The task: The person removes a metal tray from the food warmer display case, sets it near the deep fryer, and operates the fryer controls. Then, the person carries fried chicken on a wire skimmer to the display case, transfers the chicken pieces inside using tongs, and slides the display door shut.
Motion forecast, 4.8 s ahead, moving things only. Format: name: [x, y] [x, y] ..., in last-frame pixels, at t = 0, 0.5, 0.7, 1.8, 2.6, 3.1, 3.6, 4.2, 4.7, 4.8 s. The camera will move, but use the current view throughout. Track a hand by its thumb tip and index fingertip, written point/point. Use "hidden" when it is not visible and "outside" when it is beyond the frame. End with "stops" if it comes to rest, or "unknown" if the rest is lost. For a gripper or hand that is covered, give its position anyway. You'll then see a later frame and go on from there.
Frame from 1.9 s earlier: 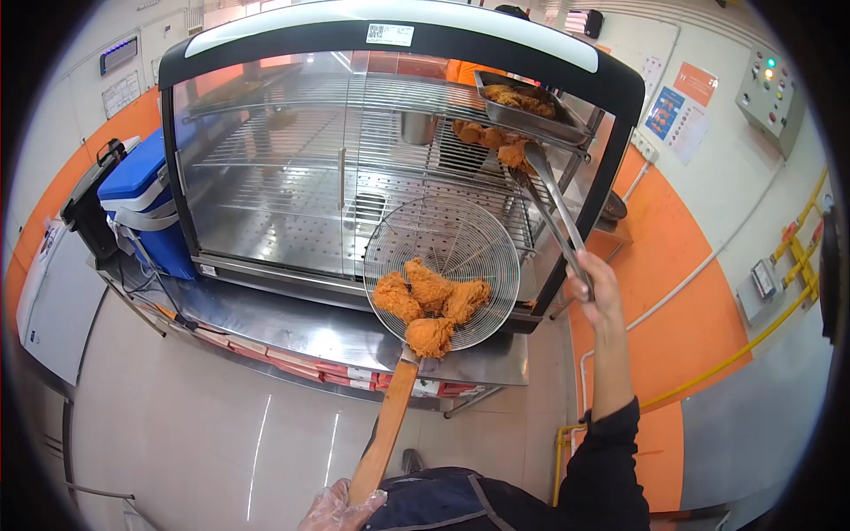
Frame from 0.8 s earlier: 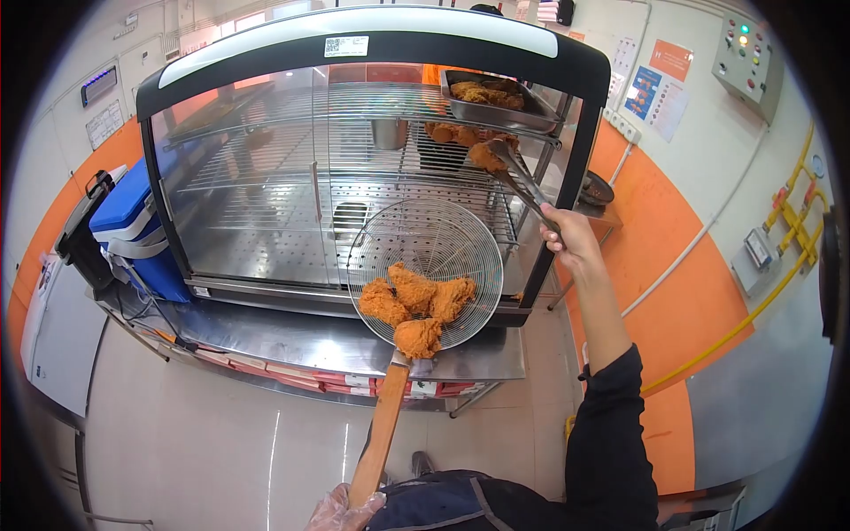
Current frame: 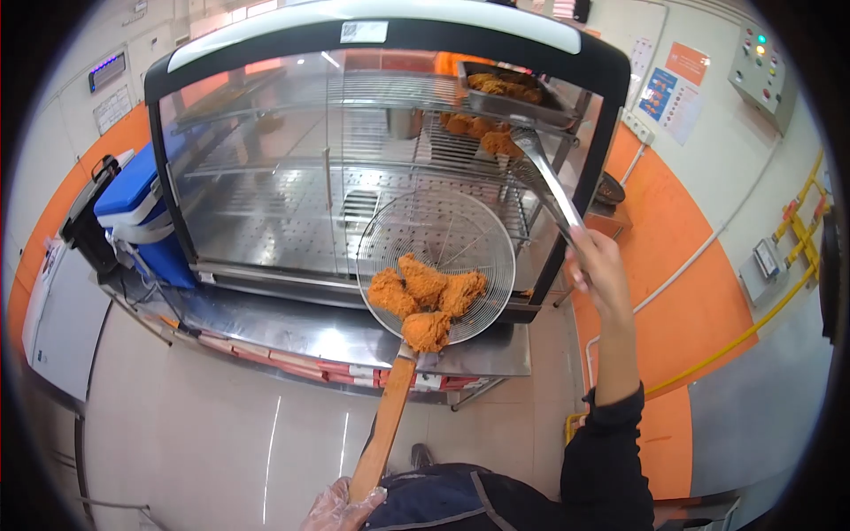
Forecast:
metal tongs: [551, 195] [510, 363] [501, 357] [496, 331] [498, 337] [526, 185] [526, 165] [542, 304] [542, 293] [545, 284]
round fried chicken piece: [426, 331] [424, 330] [424, 331] [419, 327] [425, 328] [467, 152] [464, 138] stops
left hand: [391, 495]/[366, 497] [389, 490]/[360, 495] [383, 499]/[368, 486] [372, 523]/[391, 494] [389, 508]/[382, 494] [396, 496]/[371, 504] [396, 493]/[374, 501] [391, 491]/[363, 492] [397, 495]/[365, 504] [397, 496]/[364, 503]
right hand: [576, 230]/[570, 241] [560, 407]/[564, 364] [565, 380]/[553, 344] [570, 347]/[549, 317] [576, 356]/[559, 330] [581, 228]/[574, 195] [564, 187]/[555, 156] [586, 327]/[587, 333] [591, 305]/[603, 322] [589, 296]/[601, 304]

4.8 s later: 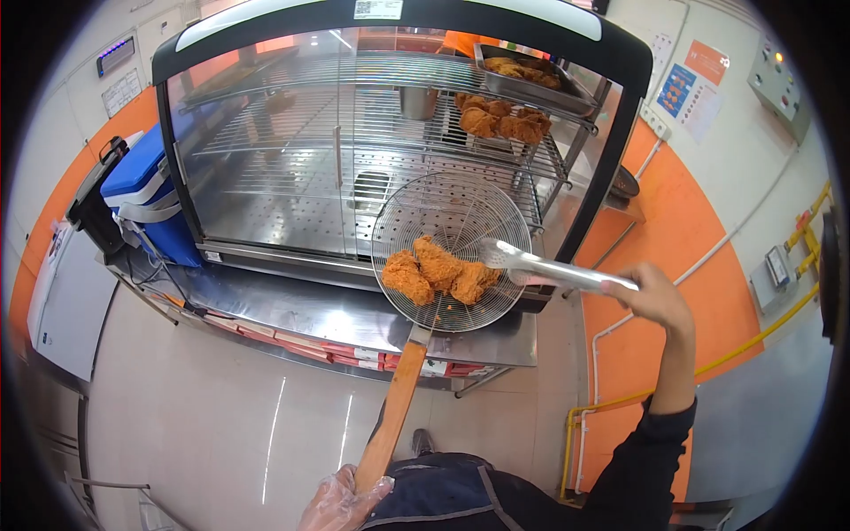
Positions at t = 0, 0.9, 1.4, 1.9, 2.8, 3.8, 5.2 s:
wire skimmer with wooden handle: [438, 287] [438, 287] [434, 289] [445, 287] [441, 293] [437, 291] [421, 288]
metal tongs: [558, 273] [547, 247] [522, 280] [524, 302] [526, 316] [564, 307] [535, 214]
fried chicken piece: [473, 283] [471, 285] [456, 296] [460, 304] [463, 310] [496, 275] [514, 167]
fried chicken piece: [406, 277] [405, 277] [396, 268] [409, 274] [410, 282] [427, 296] [412, 295]
left hand: [395, 485]/[362, 490] [389, 486]/[356, 488] [390, 484]/[355, 491] [389, 486]/[362, 491] [392, 490]/[364, 497] [387, 488]/[360, 492] [377, 489]/[353, 494]
right hand: [602, 289]/[613, 297] [596, 235]/[609, 241] [578, 266]/[586, 278] [579, 310]/[580, 320] [584, 329]/[580, 337] [614, 334]/[603, 341] [552, 243]/[554, 269]

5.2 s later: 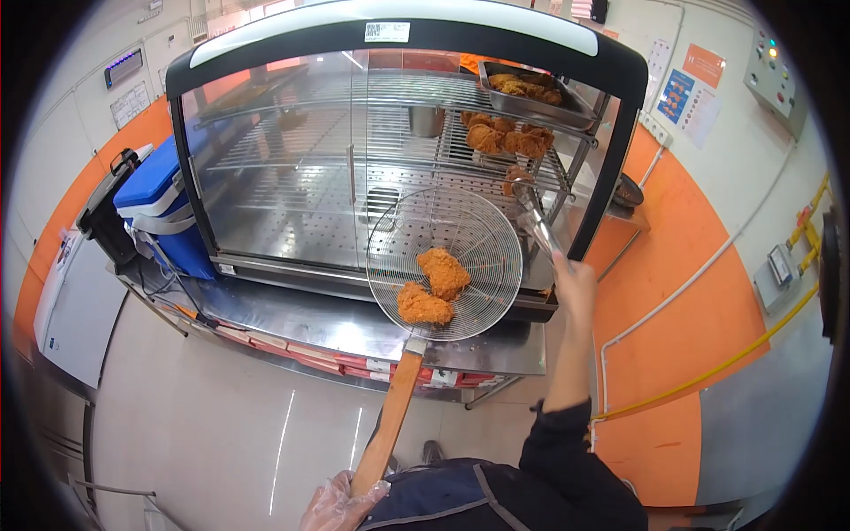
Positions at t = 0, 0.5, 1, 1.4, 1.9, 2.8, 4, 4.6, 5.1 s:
metal tongs: [539, 226] [523, 308] [503, 298] [489, 292] [485, 295] [576, 255] [558, 245] [511, 337] [468, 334]
fried chicken piece: [444, 272] [442, 272] [438, 271] [433, 273] [437, 268] [537, 215] [485, 178] stops
right hand: [556, 254]/[559, 278] [569, 342]/[566, 366] [551, 321]/[553, 339] [542, 322]/[538, 317] [537, 312]/[532, 308] [612, 284]/[605, 296] [584, 269]/[588, 282] [568, 349]/[558, 368] [511, 371]/[503, 379]

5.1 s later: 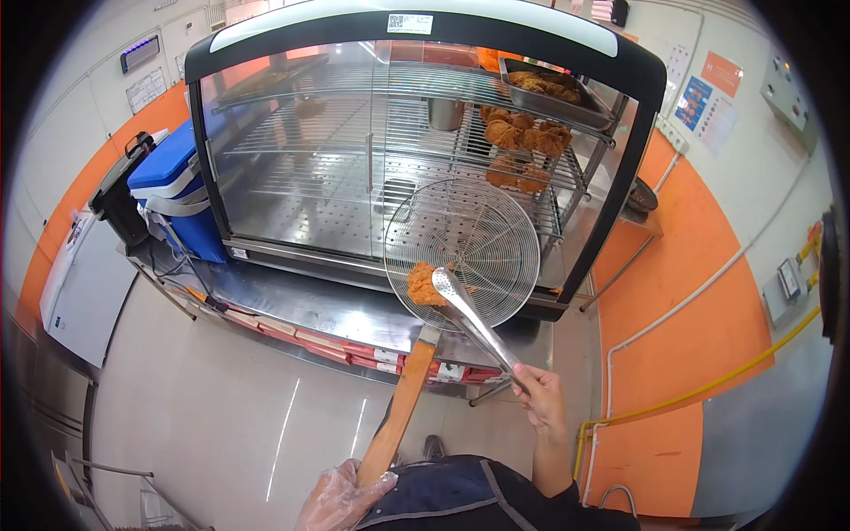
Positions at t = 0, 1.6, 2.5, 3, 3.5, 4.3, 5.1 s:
wire skimmer with wooden handle: [448, 289] [432, 334] hidden hidden [126, 400] hidden hidden
metal tongs: [478, 327] [583, 300] hidden hidden [554, 193] [117, 479] hidden
fried chicken piece: [430, 284] [515, 196] [515, 196] [515, 196] [515, 196] hidden hidden
sliding glass door: [292, 154] [292, 154] hidden hidden [445, 170] hidden hidden
left hand: [399, 481]/[370, 488] outside unknown
right hand: [519, 367]/[511, 374] [584, 386]/[583, 370] unknown

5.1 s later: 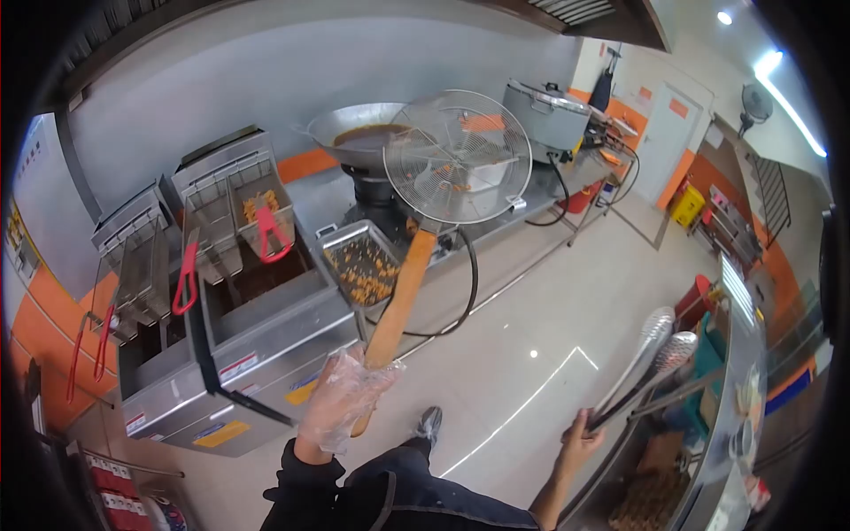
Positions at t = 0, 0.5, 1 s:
wire skimmer with wooden handle: [445, 189] [523, 97] [497, 119]
metal tongs: [637, 372] [623, 222] [555, 139]
left hand: [399, 368]/[381, 366] [512, 164]/[503, 171] [516, 170]/[507, 178]
right hand: [585, 411]/[588, 413] [597, 249]/[598, 255] [560, 158]/[562, 160]

